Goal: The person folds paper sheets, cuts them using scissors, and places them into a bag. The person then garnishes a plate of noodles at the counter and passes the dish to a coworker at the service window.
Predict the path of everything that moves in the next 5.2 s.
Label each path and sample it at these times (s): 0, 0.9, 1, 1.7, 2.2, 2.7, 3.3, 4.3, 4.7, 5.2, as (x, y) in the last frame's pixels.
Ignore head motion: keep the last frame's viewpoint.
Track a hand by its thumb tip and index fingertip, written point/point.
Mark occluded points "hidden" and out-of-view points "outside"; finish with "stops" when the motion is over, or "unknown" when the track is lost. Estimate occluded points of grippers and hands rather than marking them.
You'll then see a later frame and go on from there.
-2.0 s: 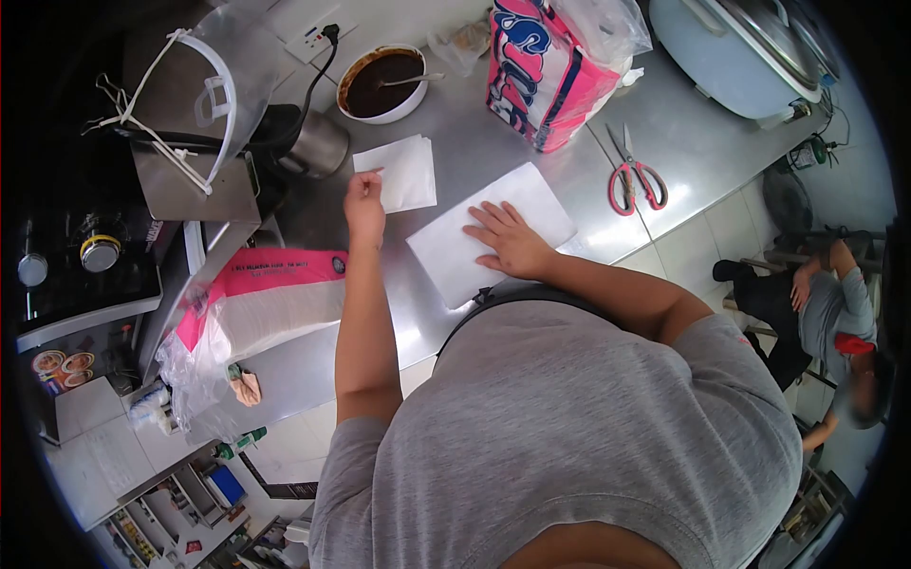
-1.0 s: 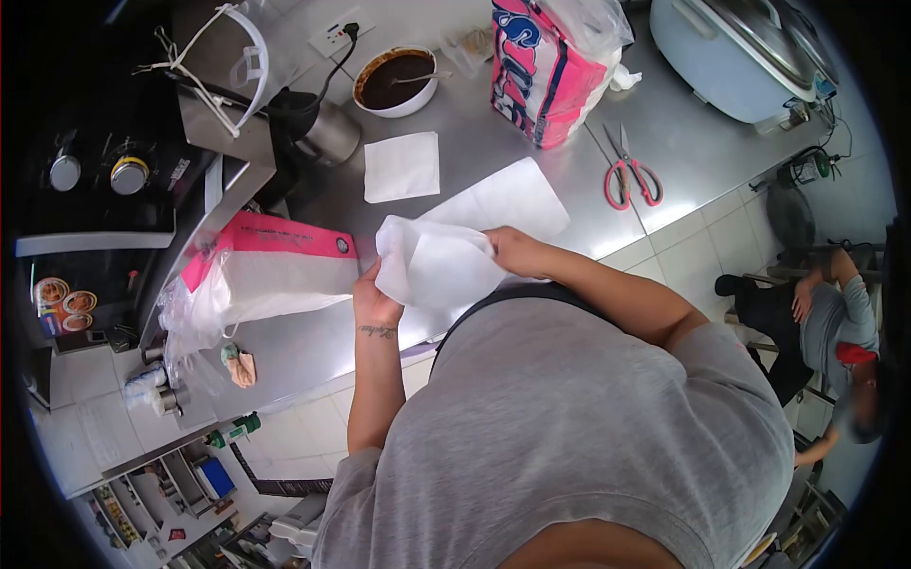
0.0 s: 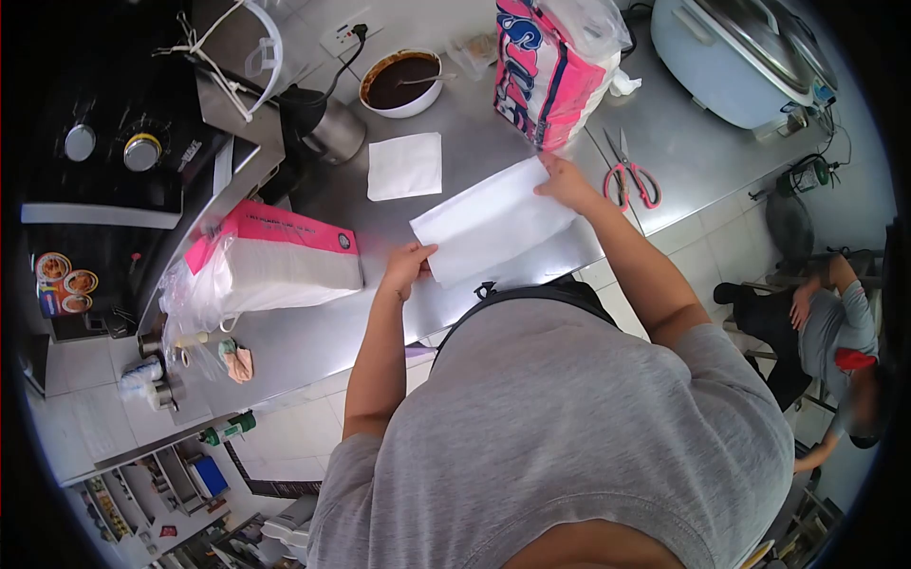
white paper napkin: (404, 166) (404, 166) (404, 166) (404, 166) (405, 162) (407, 163) (406, 183) (486, 220) stops
left hand: (436, 243)/(435, 250) (428, 234)/(424, 245) (427, 233)/(423, 245) (432, 183)/(423, 174) (421, 172)/(421, 173) (403, 166)/(405, 166) (328, 147)/(342, 139) (442, 257)/(411, 240) stops
right hand: (536, 191)/(536, 160) (533, 182)/(535, 147) (516, 186)/(513, 150) (495, 225)/(498, 183) (497, 224)/(500, 182) (497, 224)/(499, 183) (447, 191)/(441, 108) (550, 206)/(556, 209) (558, 202)/(565, 197) (483, 252)/(474, 224)

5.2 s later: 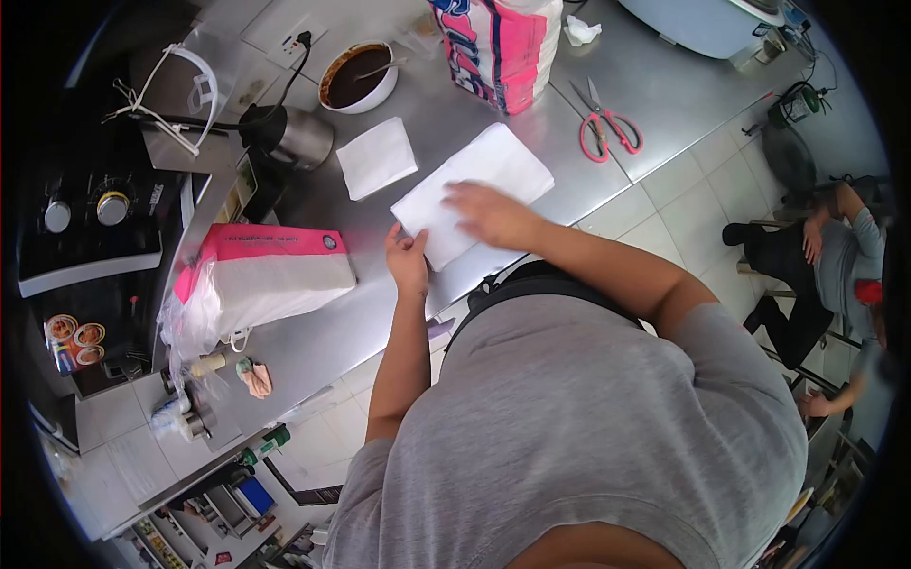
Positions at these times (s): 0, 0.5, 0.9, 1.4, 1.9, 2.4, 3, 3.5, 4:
white paper napkin: (377, 158) (377, 158) (377, 158) (377, 162) (378, 163) (379, 167) (422, 193) (460, 194) (458, 192)
left hand: (423, 234)/(400, 226) (458, 208)/(432, 178) (431, 206)/(416, 185) (387, 152)/(386, 152) (383, 155)/(384, 156) (312, 183)/(318, 162) (362, 238)/(407, 216) (423, 234)/(399, 227) (423, 243)/(399, 233)
right hand: (461, 227)/(446, 201) (474, 211)/(471, 169) (471, 216)/(456, 178) (459, 228)/(437, 196) unknown

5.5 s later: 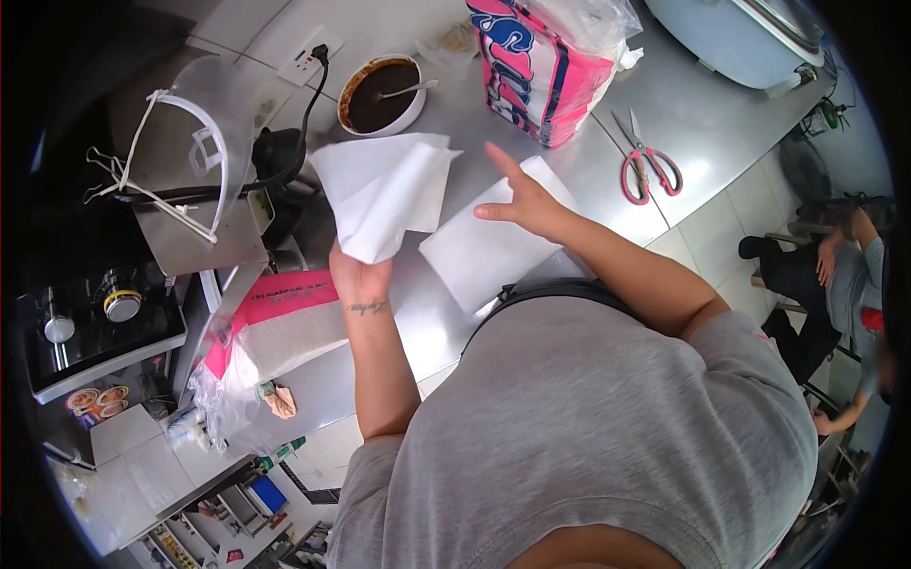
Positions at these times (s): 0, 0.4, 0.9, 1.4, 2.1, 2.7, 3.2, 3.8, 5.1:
white paper napkin: (384, 189) (417, 216) (502, 235) (500, 235) hidden hidden hidden hidden hidden
white paper napkin: hidden hidden (413, 191) (413, 191) (413, 191) (412, 180) (412, 180) (412, 182) (500, 232)
left hand: (340, 216)/(354, 194) (369, 267)/(384, 241) (454, 272)/(439, 258) (447, 278)/(432, 270) (482, 246)/(458, 220) (414, 197)/(412, 199) (428, 210)/(425, 205) (410, 200)/(414, 203) (445, 255)/(439, 270)
right hand: (478, 217)/(487, 148) (459, 189)/(445, 164) (542, 199)/(539, 165) (543, 193)/(539, 157) (512, 223)/(509, 180) unknown

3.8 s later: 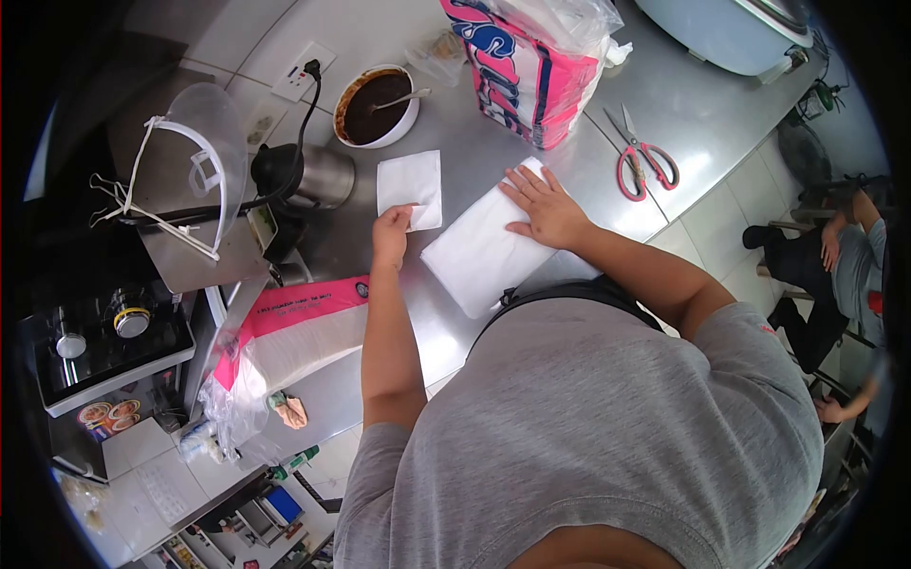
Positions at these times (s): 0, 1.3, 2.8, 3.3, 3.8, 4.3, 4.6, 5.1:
white paper napkin: (410, 191) (499, 236) hidden hidden hidden hidden hidden hidden
white paper napkin: hidden (412, 196) (409, 187) (416, 194) (488, 223) (496, 241) (495, 242) hidden
left hand: (409, 209)/(414, 212) (446, 261)/(440, 276) (436, 206)/(431, 203) (397, 193)/(394, 194) (428, 249)/(425, 247) (447, 272)/(446, 279) (445, 271)/(443, 280) (428, 247)/(420, 236)
right hand: (511, 226)/(505, 184) (538, 180)/(538, 158) unknown

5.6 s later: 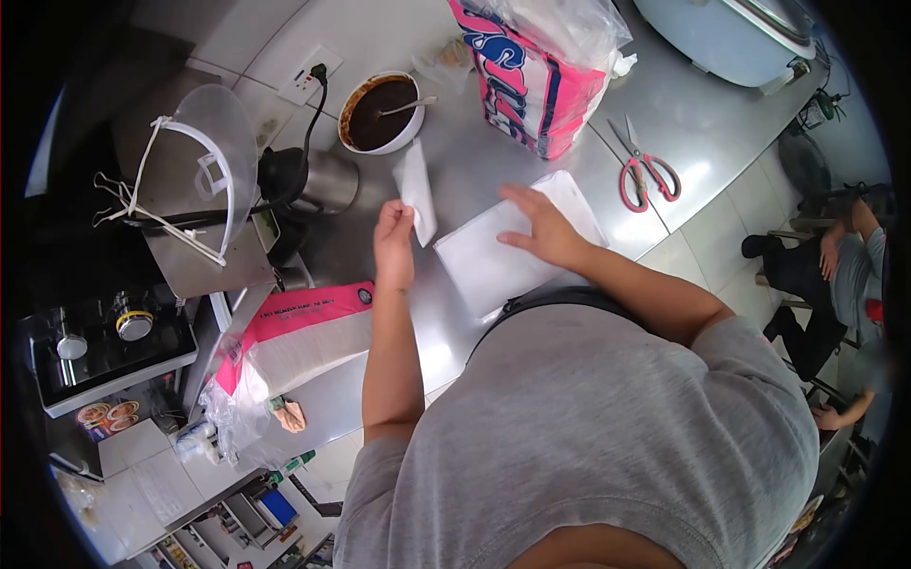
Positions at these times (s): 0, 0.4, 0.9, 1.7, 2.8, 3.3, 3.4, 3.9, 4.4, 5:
pink-handled scissors: (641, 165) (641, 165) (641, 165) (641, 165) (641, 165) (641, 165) (641, 165) (639, 198) (646, 240) (587, 367)
stack of unfolded white napkins: (515, 243) (515, 243) (515, 243) (515, 243) (515, 243) (515, 243) (515, 243) (524, 294) (524, 323) (533, 318)
white paper napkin: (416, 191) (487, 224) (484, 280) (515, 309) (516, 249) (516, 252) (521, 251) hidden hidden hidden
left hand: (410, 210)/(413, 197) (417, 257)/(431, 240) (429, 303)/(491, 251) (427, 276)/(485, 248) (457, 260)/(449, 260) (456, 264)/(444, 272) (457, 258)/(431, 254) (542, 313)/(523, 270) (544, 332)/(520, 289) (531, 325)/(531, 321)
right hand: (503, 237)/(502, 193) (494, 216)/(490, 208) (498, 285)/(495, 289) (564, 308)/(541, 303) (559, 207)/(560, 186) (559, 203)/(564, 178) (577, 190)/(584, 163) (648, 231)/(647, 205) (647, 272)/(661, 239) (583, 381)/(579, 373)

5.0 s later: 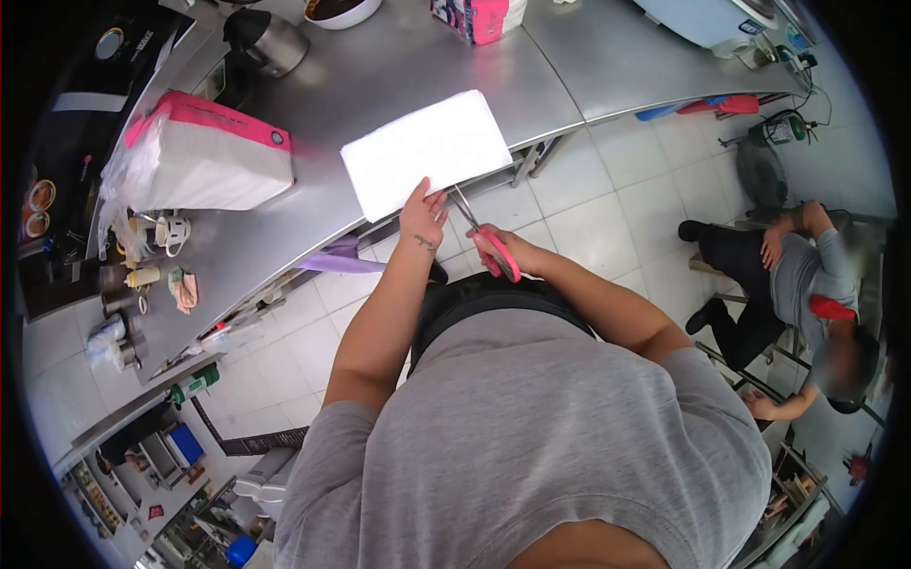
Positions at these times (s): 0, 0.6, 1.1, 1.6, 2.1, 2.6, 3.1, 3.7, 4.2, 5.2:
pink-handled scissors: (481, 235) (460, 205) (458, 206) (454, 198) (451, 185) (490, 213) (511, 238) (511, 256) (456, 250) (339, 241)
stack of unfolded white napkins: (426, 155) (434, 157) (431, 157) (431, 159) (433, 159) (440, 176) (433, 215) (442, 235) (451, 239) (250, 223)
left hand: (427, 180)/(429, 183) (443, 182)/(441, 188) (439, 180)/(438, 189) (439, 182)/(439, 186) (435, 189)/(444, 197) (399, 173)/(367, 102) (402, 213)/(427, 142) (409, 251)/(430, 159) (411, 252)/(433, 168) (246, 265)/(255, 159)
right hand: (472, 235)/(472, 241) (445, 202)/(454, 220) (443, 203)/(450, 221) (435, 193)/(446, 214) (435, 182)/(457, 214) (477, 235)/(493, 237) (497, 276)/(493, 251) (492, 310)/(462, 210) unknown

